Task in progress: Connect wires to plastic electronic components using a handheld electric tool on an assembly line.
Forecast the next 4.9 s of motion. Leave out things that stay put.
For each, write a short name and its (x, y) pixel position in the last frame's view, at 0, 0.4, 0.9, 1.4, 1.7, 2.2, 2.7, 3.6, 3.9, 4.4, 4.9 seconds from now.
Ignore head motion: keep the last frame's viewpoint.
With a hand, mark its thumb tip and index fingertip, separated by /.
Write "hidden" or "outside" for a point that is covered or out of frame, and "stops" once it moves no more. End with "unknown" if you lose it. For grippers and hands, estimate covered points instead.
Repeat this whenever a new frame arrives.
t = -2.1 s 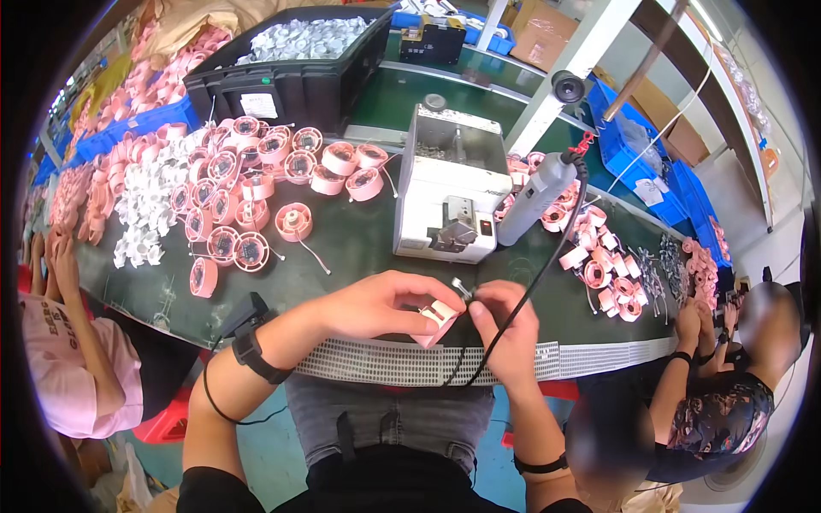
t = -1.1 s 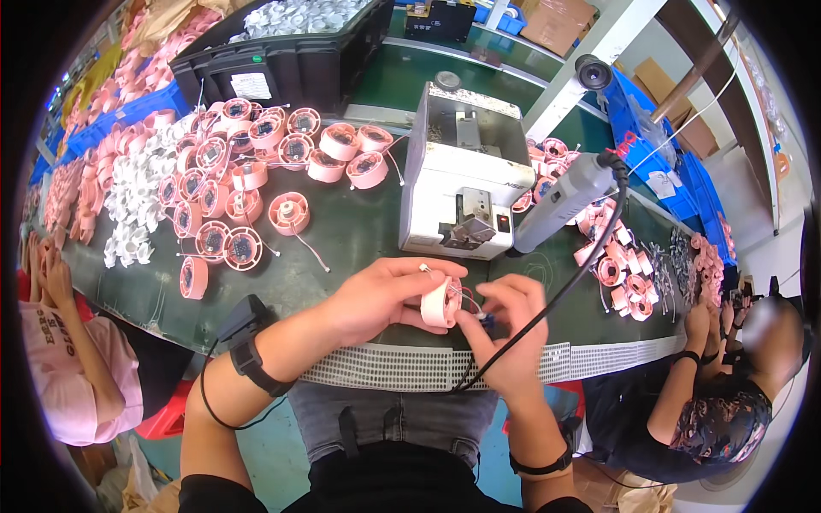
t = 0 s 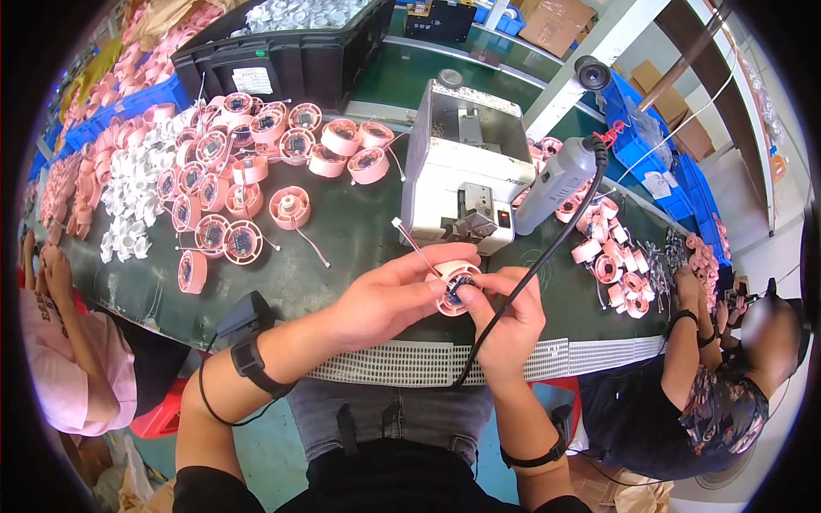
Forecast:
grey electric screwdriver: (555, 185) (555, 185) (620, 209) (603, 164) (599, 163) (566, 246) (567, 251) (546, 215) stops
pink round housing with wire: (455, 287) (460, 289) (440, 294) (435, 293) (434, 292) (437, 290) (437, 289) (297, 250) stops
pink round housing with wire: hidden hidden hidden hidden hidden hidden hidden (557, 271) (478, 293) (446, 308) (433, 303)
left hand: (441, 280)/(470, 250) (461, 305)/(477, 249) (446, 287)/(457, 273) (439, 282)/(450, 272) (438, 282)/(448, 274) (439, 279)/(449, 280) (445, 275)/(451, 276) (390, 292)/(389, 263) (477, 303)/(492, 287) (445, 319)/(462, 285) (426, 256)/(458, 287)
right hand: (461, 293)/(479, 275) (466, 286)/(480, 269) (570, 205)/(618, 182) (554, 145)/(562, 128) (540, 151)/(555, 131) (504, 243)/(520, 206) (482, 263)/(506, 218) (541, 280)/(570, 257) (465, 324)/(498, 281) (487, 313)/(487, 309) (458, 322)/(465, 327)

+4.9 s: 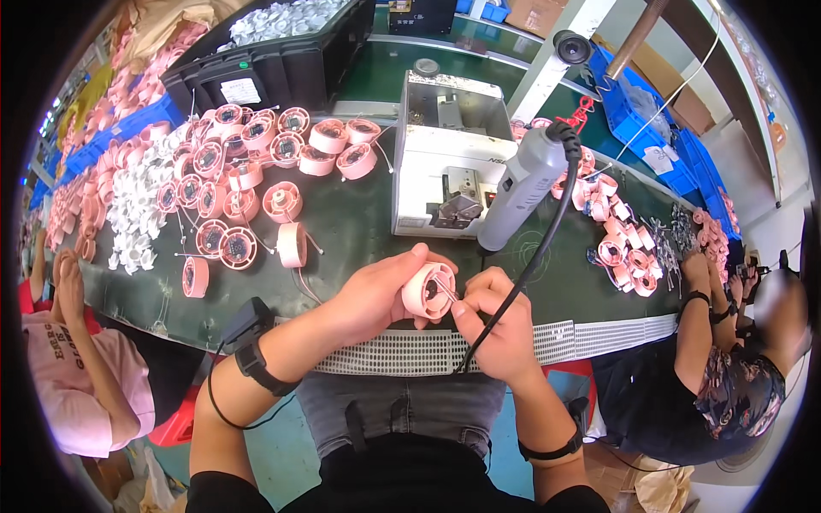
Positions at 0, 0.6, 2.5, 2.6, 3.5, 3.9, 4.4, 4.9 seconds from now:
grey electric screwdriver: (521, 190) (521, 190) (521, 190) (521, 190) (586, 137) (582, 136) (559, 211) (555, 201)
pink round housing with wire: (428, 290) (433, 278) (434, 271) stops
left hand: (418, 243)/(454, 272) (411, 241)/(443, 245) (418, 257)/(452, 227) (416, 258)/(448, 223) (431, 264)/(441, 254) (431, 265)/(442, 255) (431, 259)/(443, 255) (432, 257)/(445, 255)
right hand: (456, 308)/(463, 312) (477, 293)/(480, 277) (442, 289)/(451, 270) (443, 284)/(454, 263) (556, 122)/(566, 94) (531, 124)/(541, 105) (497, 206)/(510, 171) (501, 196)/(510, 166)

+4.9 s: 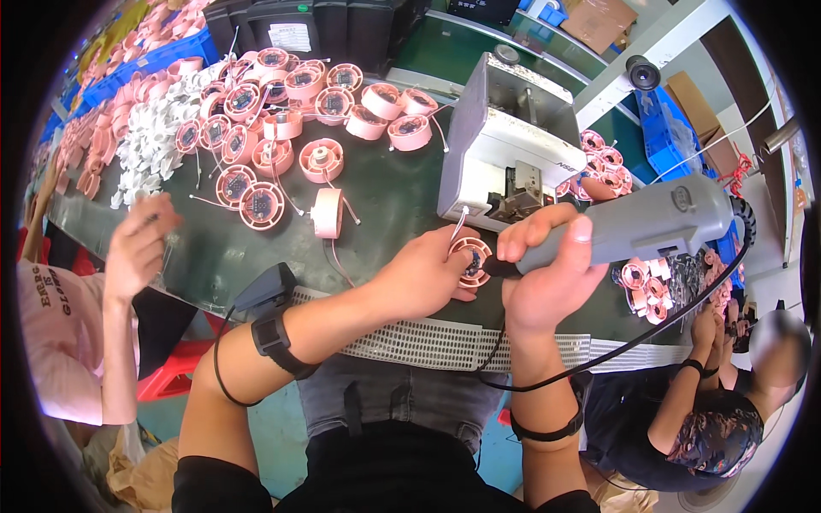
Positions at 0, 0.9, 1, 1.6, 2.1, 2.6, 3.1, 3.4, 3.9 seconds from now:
grey electric screwdriver: (618, 228) (566, 215) (557, 222) (598, 210) stops
pink round housing with wire: (470, 262) (450, 263) (453, 256) (323, 137) (316, 188) stops
pink round housing with wire: hidden hidden hidden (615, 304) (575, 304) (552, 337) (469, 259) (458, 252) (454, 281)
bunch of pink round housings: (645, 287) (645, 287) (645, 287) (630, 270) (609, 274) stops
left hand: (471, 249)/(481, 249) (463, 248)/(468, 245) (444, 243)/(454, 229) (308, 215)/(329, 148) (404, 302)/(426, 259) (533, 335)/(541, 302) (477, 291)/(500, 244) (468, 293)/(478, 239) (465, 322)/(480, 260)
right hand: (575, 212)/(578, 180) (496, 232)/(524, 195) (528, 262)/(564, 215) (625, 264)/(635, 256) (574, 303)/(597, 281) (559, 345)/(562, 325) (484, 275)/(479, 261) (492, 272)/(487, 268) (517, 276)/(494, 267)

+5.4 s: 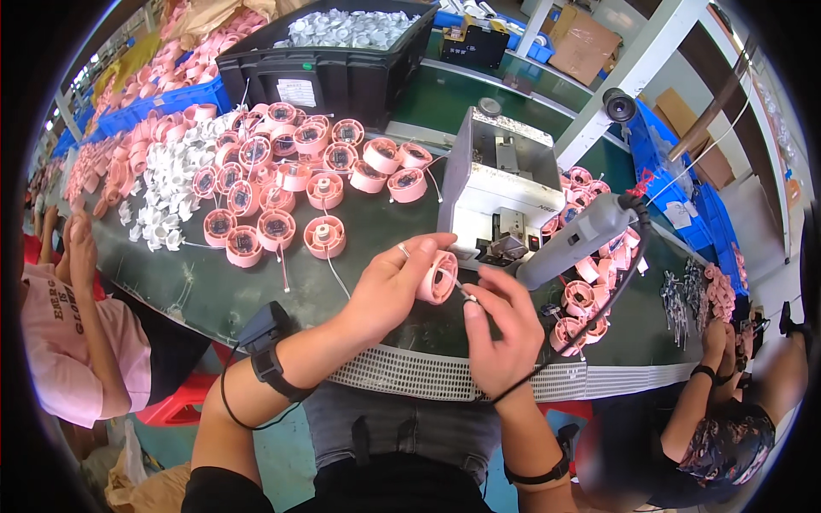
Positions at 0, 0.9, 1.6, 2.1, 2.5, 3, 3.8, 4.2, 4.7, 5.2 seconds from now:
grey electric screwdriver: (575, 241) (575, 241) (634, 205) (619, 190) (590, 253) (573, 251) (534, 219) (528, 220) (590, 231) (590, 231)
pink round housing with wire: (436, 277) (463, 299) (447, 300) (447, 301) (448, 299) (448, 301) (434, 307) (439, 298) (315, 200) (307, 199)
left hand: (425, 241)/(452, 244) (466, 309)/(474, 262) (452, 293)/(462, 284) (452, 291)/(457, 285) (454, 288)/(458, 284) (456, 290)/(459, 288) (444, 283)/(450, 277) (454, 267)/(462, 268) (336, 247)/(346, 209) (378, 343)/(378, 319)
right hand: (465, 306)/(471, 283) (476, 303)/(489, 286) (592, 184)/(603, 167) (571, 176)/(578, 164) (529, 245)/(544, 212) (517, 243)/(526, 216) (478, 240)/(493, 219) (465, 241)/(485, 216) (513, 420)/(508, 419) (241, 445)/(256, 436)

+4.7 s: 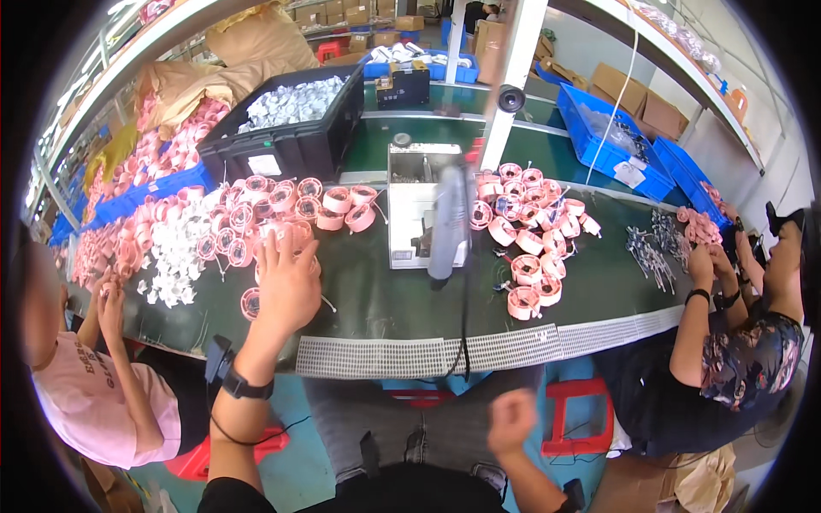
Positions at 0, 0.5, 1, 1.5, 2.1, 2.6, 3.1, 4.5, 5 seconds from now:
pink round housing with wire: (523, 303) (523, 303) (523, 303) (523, 303) (523, 303) (523, 303) (523, 303) (408, 294) (434, 302)
left hand: (315, 272)/(316, 241) (361, 342)/(356, 322) (357, 354)/(353, 345) outside (345, 465)/(347, 461) (318, 463)/(327, 461) (310, 448)/(312, 445) (405, 316)/(423, 301) (419, 314)/(445, 298)
right hand: (503, 395)/(499, 396) (271, 477)/(285, 469) (455, 478)/(457, 471) (500, 406)/(506, 397) (525, 418)/(530, 410) (526, 393)/(526, 389) (566, 401)/(568, 400) (427, 267)/(416, 254) (441, 301)/(441, 309)

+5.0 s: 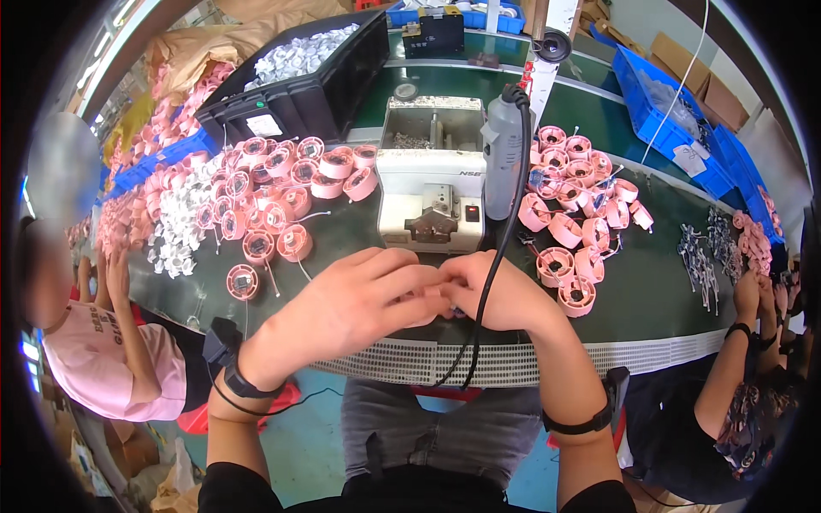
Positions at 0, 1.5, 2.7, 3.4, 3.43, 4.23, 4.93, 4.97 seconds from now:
grey electric screwdriver: (502, 156) (502, 156) (502, 156) (583, 171) (571, 163) (514, 163) (488, 193) (484, 192)
pink round housing with wire: (430, 298) (429, 291) (444, 274) (449, 288) stops
left hand: (404, 315)/(436, 302) (422, 243)/(452, 272) (416, 277)/(440, 233) (442, 283)/(457, 270) stops
right hand: (439, 297)/(441, 304) (440, 287)/(456, 284) (441, 273)/(460, 239) (566, 152)/(578, 106) (553, 140)/(561, 100) (464, 159)/(479, 134) (445, 203)/(458, 176) (442, 203)/(454, 178)

